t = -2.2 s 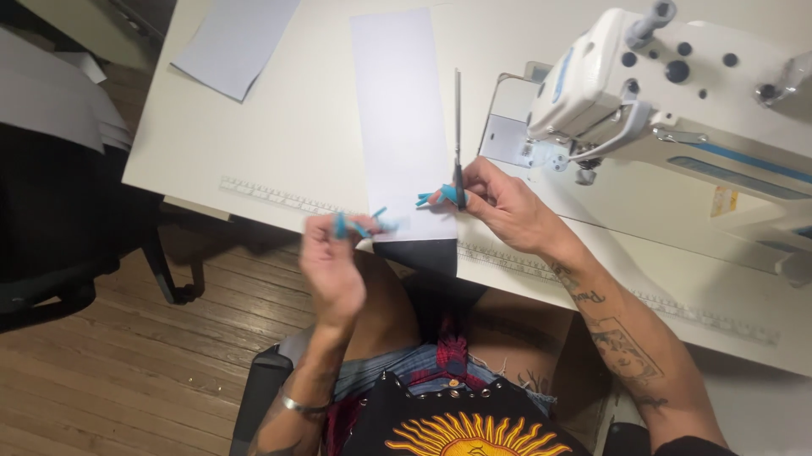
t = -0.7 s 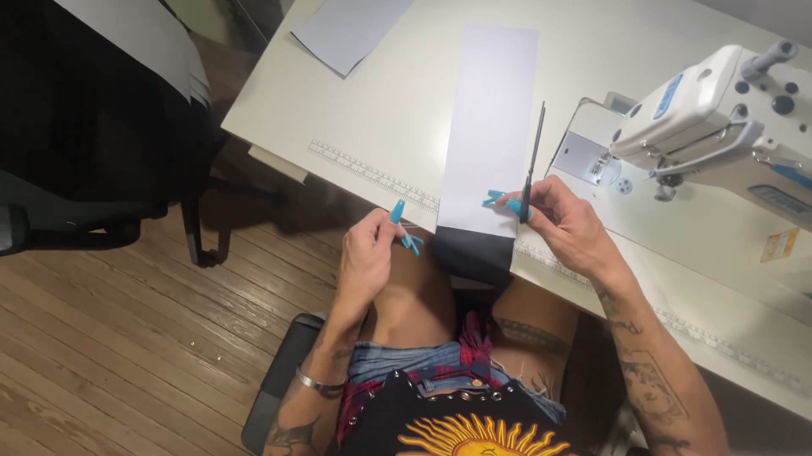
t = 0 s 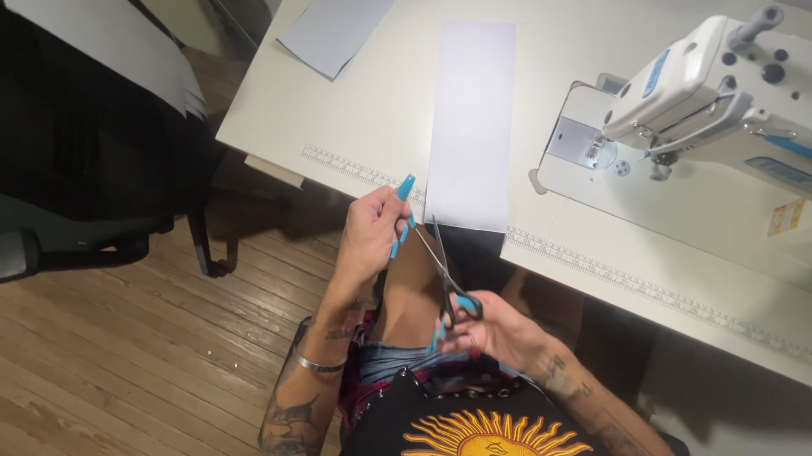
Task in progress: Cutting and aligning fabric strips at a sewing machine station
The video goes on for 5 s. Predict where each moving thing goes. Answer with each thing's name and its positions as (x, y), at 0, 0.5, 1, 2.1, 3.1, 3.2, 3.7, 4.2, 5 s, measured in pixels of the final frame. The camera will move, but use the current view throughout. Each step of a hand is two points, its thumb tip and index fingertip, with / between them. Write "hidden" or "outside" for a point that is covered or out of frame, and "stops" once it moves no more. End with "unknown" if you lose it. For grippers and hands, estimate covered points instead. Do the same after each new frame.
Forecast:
black and white fabric strip: (468, 190) (468, 190) (468, 190) (291, 327) (261, 300) (254, 294) (565, 380) (756, 327) (633, 242)
black-handled scissors: (447, 276) (426, 237) (429, 235) (808, 317) outside outside outside hidden hidden
left hand: (399, 194)/(407, 220) (385, 203)/(393, 223) (407, 263)/(361, 223) (151, 226)/(154, 228) unknown
right hand: (463, 305)/(446, 320) (434, 259)/(425, 273) (442, 262)/(430, 277) outside (486, 23)/outside (503, 27)/outside (710, 385)/(688, 345) outside (765, 285)/outside

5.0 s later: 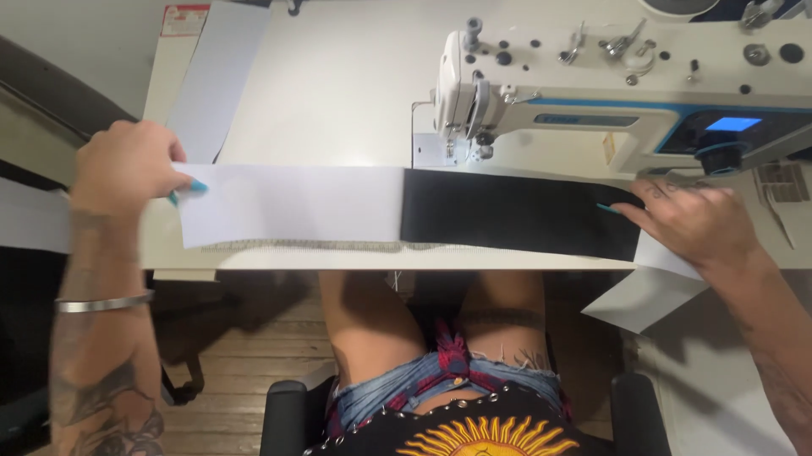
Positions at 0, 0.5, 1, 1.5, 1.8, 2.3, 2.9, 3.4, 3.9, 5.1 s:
black and white fabric strip: (507, 212) (518, 211) (538, 208) (543, 189) (549, 189) (548, 189) (549, 192) (551, 191) (545, 192) (553, 194)
left hand: (178, 186)/(170, 179) (409, 233)/(423, 200) (433, 245)/(436, 203) (419, 218)/(423, 193) (452, 211)/(447, 169) (427, 212)/(428, 174) (421, 225)/(438, 190) (419, 232)/(444, 209) (419, 235)/(442, 211) (403, 269)/(424, 247)
right hand: (618, 204)/(650, 198) (622, 194)/(651, 191) (457, 234)/(450, 196) (481, 231)/(465, 204) (486, 234)/(469, 207) (492, 234)/(474, 207) (491, 236)/(474, 209) (492, 237)/(475, 209) (454, 206)/(435, 168) (454, 265)/(422, 217)

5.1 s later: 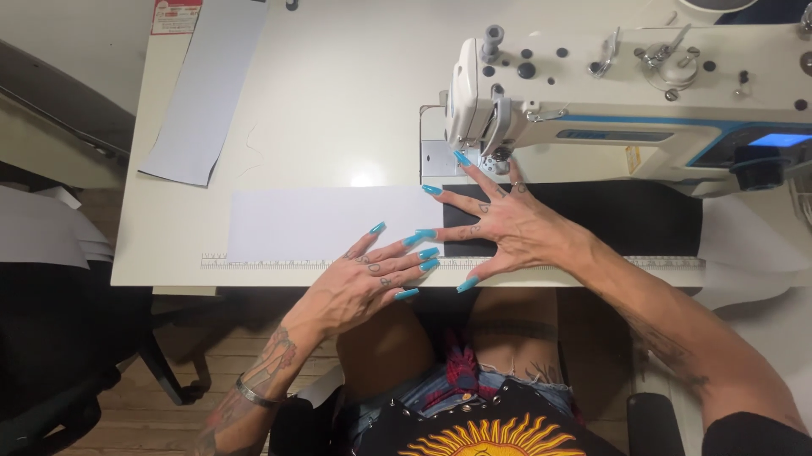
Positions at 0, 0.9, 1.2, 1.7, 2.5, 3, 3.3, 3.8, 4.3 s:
black and white fabric strip: (571, 215) (573, 229) (569, 229) (590, 228) (585, 199) (577, 196) (581, 180) stops
left hand: (409, 294)/(430, 269) (405, 298)/(428, 274) (403, 298)/(424, 275) (421, 244)/(438, 211) (440, 229)/(452, 193) (443, 225)/(455, 188) (437, 215)/(452, 183) (433, 209)/(451, 179) (426, 209)/(444, 180)
right hand: (462, 288)/(428, 235) (453, 282)/(445, 184) (463, 292)/(430, 249) (494, 274)/(472, 237) (533, 252)/(514, 218) (493, 248)/(484, 208) (500, 237)/(489, 201) (494, 239)/(486, 197) (490, 239)/(484, 194)

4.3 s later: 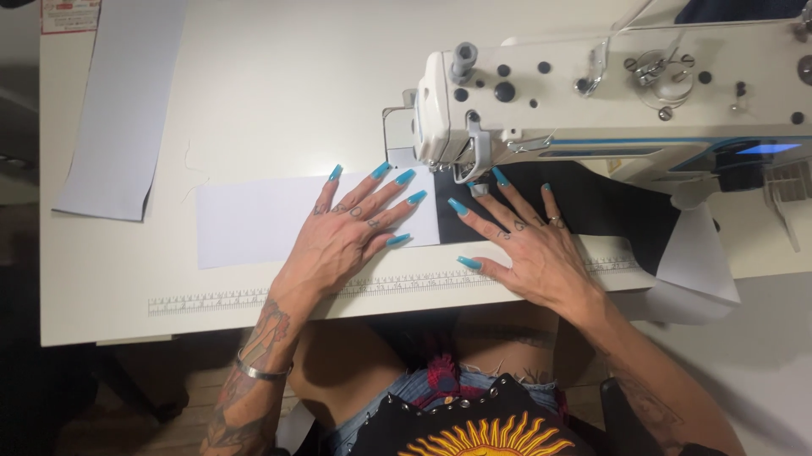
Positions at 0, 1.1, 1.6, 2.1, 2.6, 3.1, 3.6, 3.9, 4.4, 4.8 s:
black and white fabric strip: (561, 198) (557, 199) (557, 199) (559, 198) (563, 200) (570, 217) (576, 235) (586, 242) (569, 225) (556, 207)
left hand: (398, 236)/(415, 200) (397, 236)/(414, 200) (397, 236)/(415, 199) (397, 235)/(416, 198) (398, 237)/(414, 200) (370, 246)/(379, 203) (360, 249)/(366, 207) (356, 247)/(341, 193) (354, 230)/(339, 178) (349, 216)/(332, 153)
right hand: (470, 263)/(459, 212) (469, 261)/(460, 212) (468, 263)/(459, 212) (468, 263)/(462, 210) (474, 257)/(467, 206) (493, 245)/(495, 199) (499, 241)/(506, 197) (504, 239)/(518, 192) (503, 232)/(516, 184) (503, 213)/(515, 165)

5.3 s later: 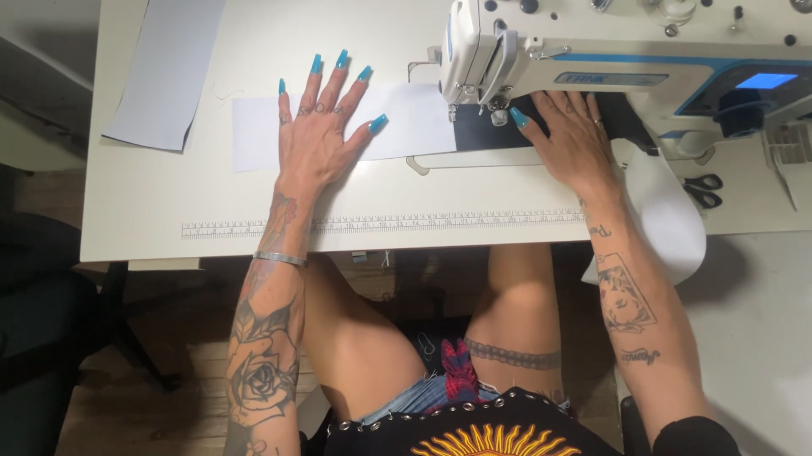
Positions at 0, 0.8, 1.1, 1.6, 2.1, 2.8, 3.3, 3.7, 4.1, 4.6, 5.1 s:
black and white fabric strip: (539, 120) (530, 112) (528, 104) (522, 106) (517, 107) (424, 61) (405, 83) (418, 92) (417, 119) (420, 155) (396, 162)
left hand: (382, 120)/(366, 70) (378, 97)/(364, 49) (380, 88)/(365, 39) (385, 72)/(361, 15) (382, 80)/(372, 28) (411, 73)/(421, 34) (404, 116)/(357, 102) (404, 120)/(392, 135) (411, 155)/(405, 166) (417, 229)/(416, 240) (411, 269)/(396, 286)
right hand: (525, 119)/(538, 91) (524, 105)/(528, 103) (528, 98)/(532, 104) (528, 88)/(535, 78) (516, 120)/(518, 113) (502, 124)/(511, 123) (482, 125)/(492, 124) (498, 130)/(510, 126) (510, 124)/(521, 145) (548, 163)/(534, 134) (748, 190)/(742, 166)

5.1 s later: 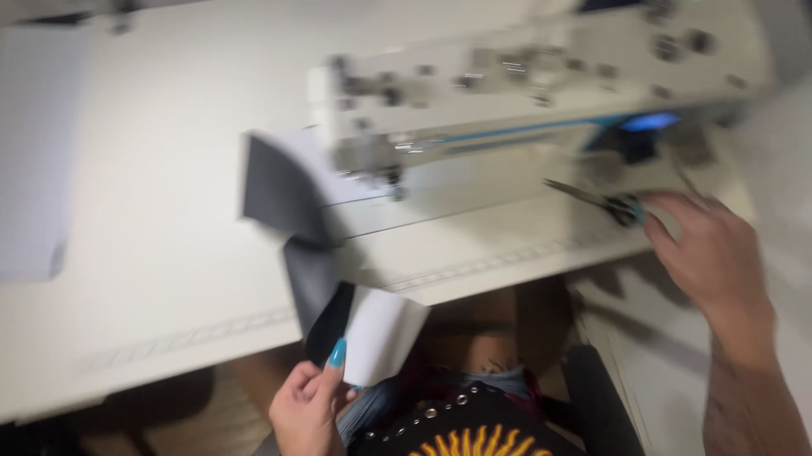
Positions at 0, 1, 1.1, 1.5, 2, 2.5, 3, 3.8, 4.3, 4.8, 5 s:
black and white fabric strip: (304, 241) (304, 244) (285, 245) (248, 271) (252, 269) (252, 277) (249, 283) (256, 281) (195, 371) outside (251, 395)
black-handled scissors: (600, 201) (590, 199) (594, 197) (593, 203) (578, 224) (564, 225) (479, 297) (421, 301) (470, 267) (465, 319) (445, 304)
left hand: (339, 356)/(325, 377) (352, 333)/(343, 363) (352, 329)/(343, 367) (351, 337)/(355, 357) (359, 341)/(352, 366) (360, 344)/(346, 376) (359, 345)/(349, 376) (370, 345)/(355, 375) unknown
right hand: (653, 221)/(645, 197) (624, 231)/(630, 207) (623, 226)/(629, 206) (619, 236)/(628, 207) (611, 248)/(614, 234) (601, 248)/(606, 238) (506, 317)/(507, 318) (444, 314)/(449, 316) (509, 292)/(507, 280) (489, 350)/(481, 331) (447, 344)/(434, 336)

